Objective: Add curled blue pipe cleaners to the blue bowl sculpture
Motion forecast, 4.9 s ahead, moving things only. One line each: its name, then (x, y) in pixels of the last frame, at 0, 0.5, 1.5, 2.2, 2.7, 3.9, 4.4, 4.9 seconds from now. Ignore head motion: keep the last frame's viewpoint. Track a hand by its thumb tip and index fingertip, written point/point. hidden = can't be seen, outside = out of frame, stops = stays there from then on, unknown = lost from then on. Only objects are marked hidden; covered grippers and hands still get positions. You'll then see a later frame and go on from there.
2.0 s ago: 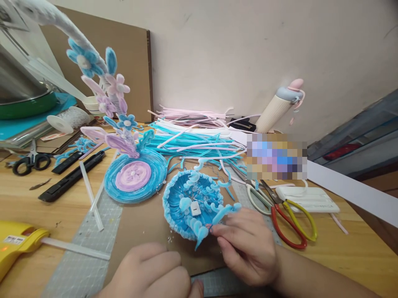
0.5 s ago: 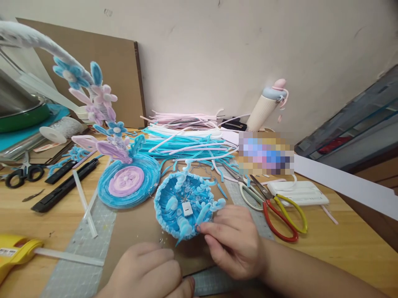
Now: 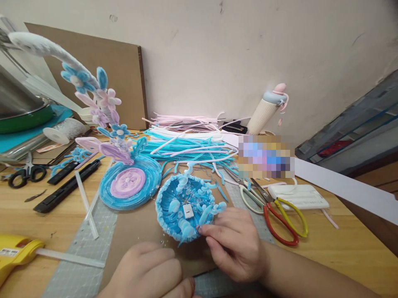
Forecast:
right hand: (209, 237)/(198, 234) (209, 241)/(198, 236) (210, 240)/(198, 235) (211, 237)/(198, 235) (234, 245)/(228, 249) (191, 231)/(190, 231) (194, 229)/(191, 233) (196, 228)/(190, 236)

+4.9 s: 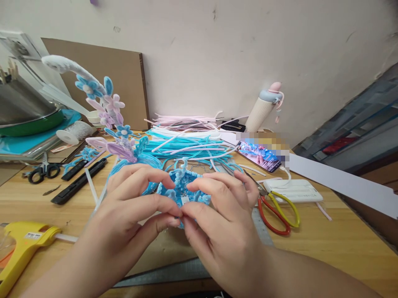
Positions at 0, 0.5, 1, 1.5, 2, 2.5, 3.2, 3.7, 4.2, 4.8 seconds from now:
blue pipe cleaner bowl sculpture: (183, 196) (183, 198) (181, 199) (178, 202) (178, 203) (178, 203) (181, 200) stops
left hand: (171, 204)/(178, 215) (177, 222)/(176, 207) (159, 194)/(169, 192) (158, 191)/(167, 194) (160, 189)/(167, 193) (163, 189)/(165, 192) (172, 170)/(177, 171) (175, 171)/(180, 173) (178, 170)/(178, 173) (186, 160)/(186, 157)
right hand: (187, 209)/(183, 216) (185, 208)/(184, 215) (192, 191)/(186, 196) (170, 191)/(176, 196) (173, 186)/(176, 197) (176, 188)/(179, 196) (183, 172)/(183, 176) (181, 169)/(180, 177) (181, 169)/(182, 177) (192, 159)/(186, 158)

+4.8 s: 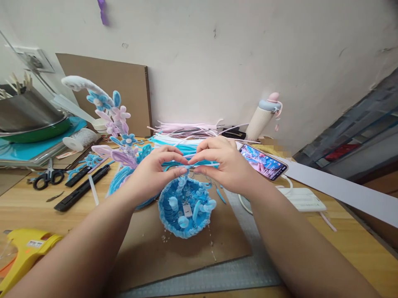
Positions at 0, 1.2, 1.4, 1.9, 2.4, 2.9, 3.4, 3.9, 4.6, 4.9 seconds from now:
blue pipe cleaner bowl sculpture: (185, 207) (185, 207) (185, 208) (184, 207) (187, 211) (191, 213) (190, 215) (186, 208) stops
left hand: (189, 169)/(188, 165) (189, 170)/(191, 172) (189, 169)/(190, 171) (187, 169)/(191, 166) (205, 200)/(216, 201) (213, 207)/(220, 203) (220, 197)/(215, 204) (221, 181)/(220, 184) (210, 187)/(214, 188) (209, 181)/(212, 185)
right hand: (194, 168)/(189, 166) (188, 170)/(185, 173) (185, 169)/(185, 172) (204, 156)/(198, 157) (212, 205)/(212, 203) (213, 201)/(214, 205) (211, 205)/(208, 205) (213, 203)/(213, 206) (206, 186)/(205, 188) (203, 184)/(206, 186)

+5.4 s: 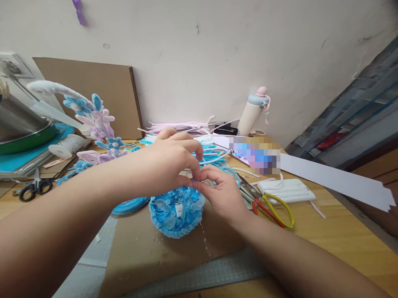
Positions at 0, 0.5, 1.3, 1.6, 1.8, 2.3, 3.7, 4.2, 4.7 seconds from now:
left hand: (197, 185)/(198, 182) (196, 173)/(194, 181) unknown
right hand: (190, 181)/(193, 186) (188, 184)/(190, 188) (215, 170)/(211, 171) (229, 228)/(225, 243) (206, 255)/(205, 256) (205, 228)/(195, 225) (209, 195)/(206, 197) (204, 187)/(197, 188) (200, 198)/(195, 195)

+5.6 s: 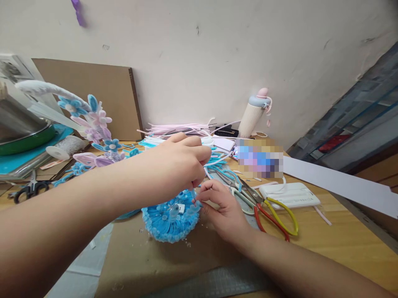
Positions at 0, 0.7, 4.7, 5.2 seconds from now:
short blue pipe cleaner piece: hidden hidden (219, 257) (195, 286)
right hand: (197, 200)/(194, 204) (198, 201)/(194, 206) (216, 254)/(221, 257) (190, 284)/(198, 289)

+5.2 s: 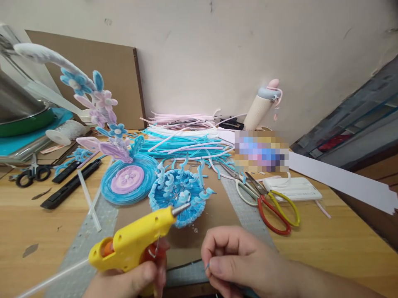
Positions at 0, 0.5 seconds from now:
yellow hot glue gun: (136, 241) (156, 244)
short blue pipe cleaner piece: (207, 267) (194, 292)
left hand: (161, 260)/(165, 251) (193, 287)/(185, 251)
right hand: (204, 265)/(208, 270) outside/(196, 288)

